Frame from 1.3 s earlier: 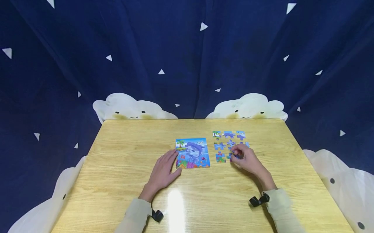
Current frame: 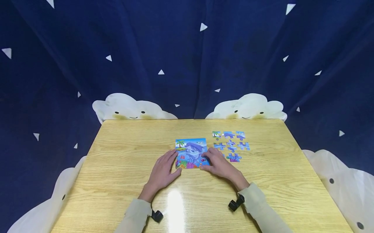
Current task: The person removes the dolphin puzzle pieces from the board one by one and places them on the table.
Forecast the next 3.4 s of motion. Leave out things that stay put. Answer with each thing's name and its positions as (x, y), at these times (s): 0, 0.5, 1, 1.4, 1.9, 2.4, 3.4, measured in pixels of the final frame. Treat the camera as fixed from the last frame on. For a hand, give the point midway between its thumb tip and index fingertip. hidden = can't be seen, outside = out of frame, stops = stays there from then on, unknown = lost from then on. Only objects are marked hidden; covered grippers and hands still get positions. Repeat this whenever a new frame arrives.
blue corner jigsaw piece with red fish: (202, 162) (202, 162) (201, 161) (200, 163) (200, 167) (210, 163) (244, 156)
right hand: (202, 162) (202, 162) (201, 164) (200, 165) (202, 167) (215, 164) (248, 157)

